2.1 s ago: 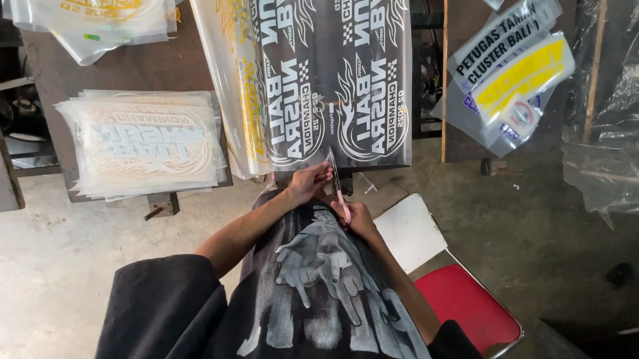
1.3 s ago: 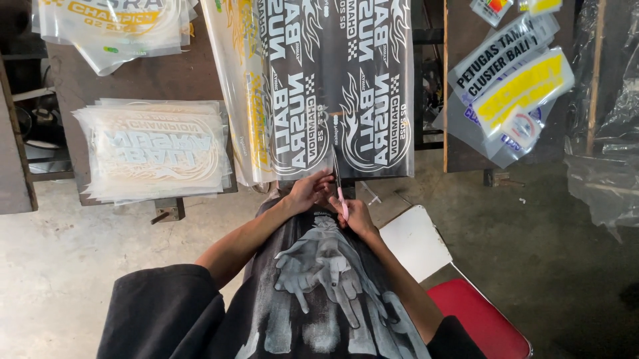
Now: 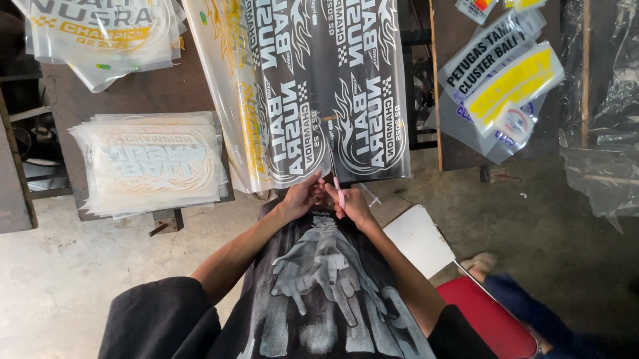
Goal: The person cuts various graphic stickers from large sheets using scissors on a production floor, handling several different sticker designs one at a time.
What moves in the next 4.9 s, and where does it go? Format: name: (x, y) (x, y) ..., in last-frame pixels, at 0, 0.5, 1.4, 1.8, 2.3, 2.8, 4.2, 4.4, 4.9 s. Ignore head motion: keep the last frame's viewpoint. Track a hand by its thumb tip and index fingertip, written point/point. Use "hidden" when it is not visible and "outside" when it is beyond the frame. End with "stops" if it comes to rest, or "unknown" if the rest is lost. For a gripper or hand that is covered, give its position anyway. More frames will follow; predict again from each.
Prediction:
pink-handled scissors: (335, 181) (334, 175) (332, 162) (329, 157) (329, 146) (330, 135) (328, 123) (329, 123) (326, 113)
roll of printed transfer film: (272, 95) (270, 93) (260, 91) (259, 88) (259, 85) (257, 79) stops
left hand: (320, 170)/(326, 182) (320, 170)/(324, 182) (321, 169)/(323, 183) (319, 170)/(321, 183) (323, 175)/(325, 190) (322, 171)/(321, 199) (320, 110)/(319, 112) stops
right hand: (324, 186)/(336, 205) (318, 178)/(330, 196) (320, 163)/(331, 183) (318, 158)/(329, 178) (318, 149)/(329, 170) (316, 141)/(328, 158) (316, 130)/(326, 143) (317, 129)/(327, 143) (315, 116)/(325, 131)

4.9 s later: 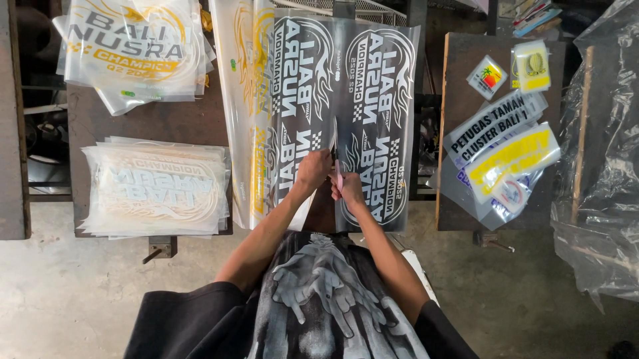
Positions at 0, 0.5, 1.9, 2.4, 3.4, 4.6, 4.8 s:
pink-handled scissors: (336, 168) (337, 156) (335, 135) (337, 129) (335, 119) (335, 102) (335, 97)
right hand: (326, 168)/(333, 184) (327, 160)/(333, 173) (325, 142)/(330, 155) (325, 133)/(332, 149) (321, 118)/(330, 137) (319, 102)/(328, 122) (320, 97)/(328, 117)

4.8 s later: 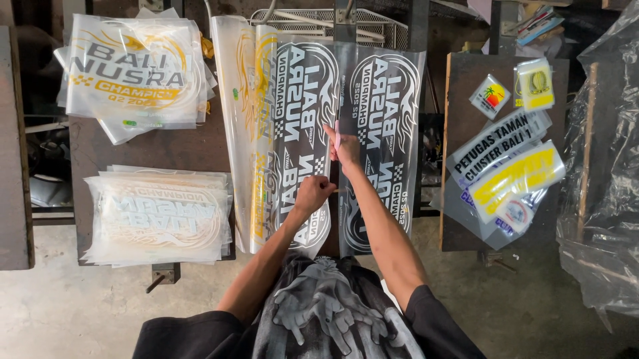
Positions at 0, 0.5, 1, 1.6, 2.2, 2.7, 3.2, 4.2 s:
pink-handled scissors: (336, 126) (338, 112) (340, 105) (344, 100) (345, 91) (354, 94) (407, 222) (445, 140)
white Bali Nusra sticker: hidden hidden hidden hidden hidden (386, 205) (386, 210) (395, 191)
white Bali Nusra sticker: hidden hidden hidden hidden hidden (399, 102) (398, 109) (291, 167)
left hand: (334, 186)/(327, 192) (335, 185)/(323, 193) (332, 165)/(320, 166) (333, 108)/(331, 108) (333, 111)/(331, 115) (343, 124)/(335, 120) (363, 160)/(356, 156) (337, 215)/(331, 196)
right hand: (322, 127)/(329, 146) (323, 111)/(330, 131) (326, 108)/(332, 124) (333, 103)/(336, 119) (332, 94)/(336, 109) (340, 108)/(348, 123) (395, 229)/(412, 228) (433, 162)/(442, 165)

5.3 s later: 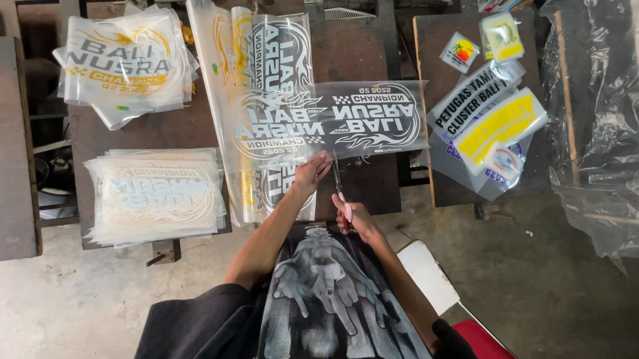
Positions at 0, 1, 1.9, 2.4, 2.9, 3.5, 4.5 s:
pink-handled scissors: (339, 191) (341, 184) (338, 174) (338, 178) (334, 172) (332, 169) (342, 165)
white Bali Nusra sticker: (278, 128) (279, 132) (281, 143) (283, 141) (281, 143) (280, 147) (279, 151)
left hand: (323, 154)/(324, 151) (327, 160)/(327, 161) (329, 167)/(332, 167) (316, 159)/(326, 165) (321, 162)/(324, 175) (322, 164)/(321, 181) (318, 165)/(316, 161)
right hand: (332, 196)/(338, 215) (331, 189)/(342, 205) (328, 178)/(339, 196) (326, 182)/(336, 196) (325, 178)/(330, 189) (324, 172)/(327, 184) (333, 177)/(340, 187)

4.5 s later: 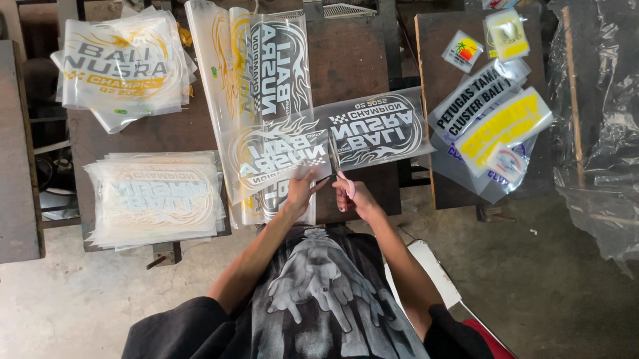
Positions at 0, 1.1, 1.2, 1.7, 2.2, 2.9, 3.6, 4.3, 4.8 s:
pink-handled scissors: (339, 172) (344, 148) (341, 148) (337, 147) (336, 147) (334, 143) (345, 144) (431, 131) (437, 132)
white Bali Nusra sticker: (377, 128) (377, 129) (377, 128) (378, 126) (377, 128) (376, 129) (386, 136) (394, 133) (394, 142)
white Bali Nusra sticker: (277, 158) (276, 143) (276, 142) (277, 141) (275, 143) (275, 147) (293, 144) (388, 138) (389, 144)
left hand: (316, 171)/(314, 167) (311, 163)/(310, 154) (310, 163)/(308, 153) (311, 166)/(301, 155) (309, 165)/(298, 155) (311, 170)/(299, 158) (328, 173)/(303, 157) (329, 145)/(326, 153) (361, 178)/(355, 177)
right hand: (331, 183)/(338, 193) (339, 149)/(350, 170) (335, 149)/(346, 171) (328, 146)/(335, 167) (325, 151)/(337, 169) (322, 145)/(336, 164) (330, 153)/(339, 167) (428, 151)/(432, 150) (432, 149)/(440, 150)

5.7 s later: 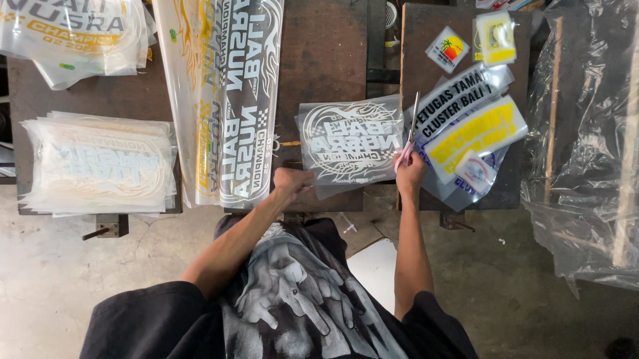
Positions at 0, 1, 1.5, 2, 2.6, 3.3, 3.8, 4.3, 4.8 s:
pink-handled scissors: (409, 142) (387, 150) (393, 163) (319, 143) (132, 167) (148, 153) (267, 154) (333, 147) (358, 149)
white Bali Nusra sticker: (353, 144) (337, 149) (338, 149) (243, 137) (99, 160) stops
white Bali Nusra sticker: (351, 142) (336, 148) (337, 148) (246, 137) (101, 160) stops
left hand: (312, 177)/(308, 178) (294, 183)/(289, 173) (286, 173)/(279, 159) (156, 175)/(137, 153) (29, 185)/(18, 177) (20, 173)/outside (210, 175)/(215, 160) (205, 172)/(200, 151) (201, 163)/(192, 141)
right hand: (397, 153)/(401, 153) (376, 166)/(385, 164) (372, 175)/(386, 167) (291, 165)/(305, 155) (129, 190)/(140, 181) (149, 175)/(159, 171) (263, 166)/(269, 164) (318, 160)/(327, 160) (342, 160)/(350, 161)

